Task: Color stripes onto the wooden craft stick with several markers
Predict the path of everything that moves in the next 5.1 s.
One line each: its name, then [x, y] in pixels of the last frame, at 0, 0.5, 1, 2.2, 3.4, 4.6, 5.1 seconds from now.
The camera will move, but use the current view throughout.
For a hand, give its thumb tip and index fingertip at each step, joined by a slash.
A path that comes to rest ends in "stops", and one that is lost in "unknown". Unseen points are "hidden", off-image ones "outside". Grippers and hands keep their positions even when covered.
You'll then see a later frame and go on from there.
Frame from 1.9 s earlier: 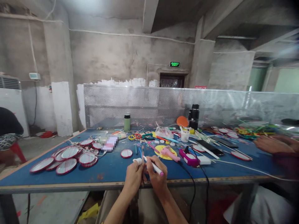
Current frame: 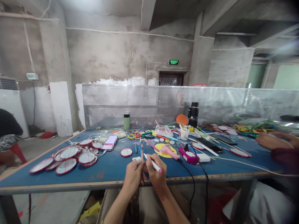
wooden craft stick: [142, 154] [142, 155] [142, 154] [137, 140] [135, 124] [139, 129] [147, 143]
white marker with pink end: [155, 165] [155, 166] [155, 166] [160, 158] [155, 145] stops
teal marker: [136, 148] [136, 148] [136, 148] [136, 148] hidden [146, 134] [150, 140]
left hand: [147, 159]/[145, 167] [146, 160]/[145, 167] [146, 159]/[144, 168] [142, 142]/[140, 145] [138, 127]/[138, 130] [144, 129]/[142, 134] [151, 145]/[151, 154]
right hand: [149, 158]/[146, 161] [148, 158]/[146, 162] [148, 158]/[147, 163] [158, 155]/[153, 152] [135, 150]/[137, 147] [148, 142]/[143, 137] unknown

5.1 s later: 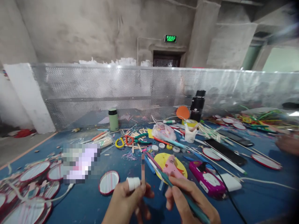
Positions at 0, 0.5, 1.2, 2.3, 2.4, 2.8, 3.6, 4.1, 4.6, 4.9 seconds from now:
wooden craft stick: [143, 173] [133, 184] [134, 189] stops
teal marker: [148, 180] [160, 207] [156, 216] [157, 217] [158, 218] [155, 220] [154, 220] [154, 219] [155, 219] [153, 221]
left hand: [150, 184]/[150, 190] [140, 194]/[144, 200] [142, 203]/[146, 209] [142, 202]/[145, 206] [142, 202]/[145, 205] [142, 203]/[144, 210] [142, 202]/[144, 210] [142, 203]/[145, 210] stops

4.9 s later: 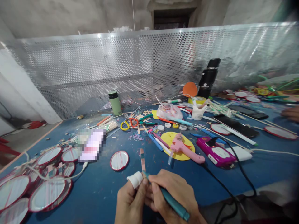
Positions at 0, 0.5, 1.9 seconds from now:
teal marker: [168, 198] [169, 196] [171, 188]

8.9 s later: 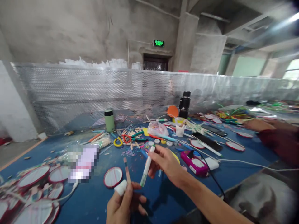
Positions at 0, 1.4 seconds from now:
wooden craft stick: [127, 172] [111, 174]
white marker with pale green end: [148, 166] [178, 158]
left hand: [135, 182]/[139, 187] [117, 183]/[119, 191]
right hand: [147, 154]/[149, 159] [179, 151]/[175, 160]

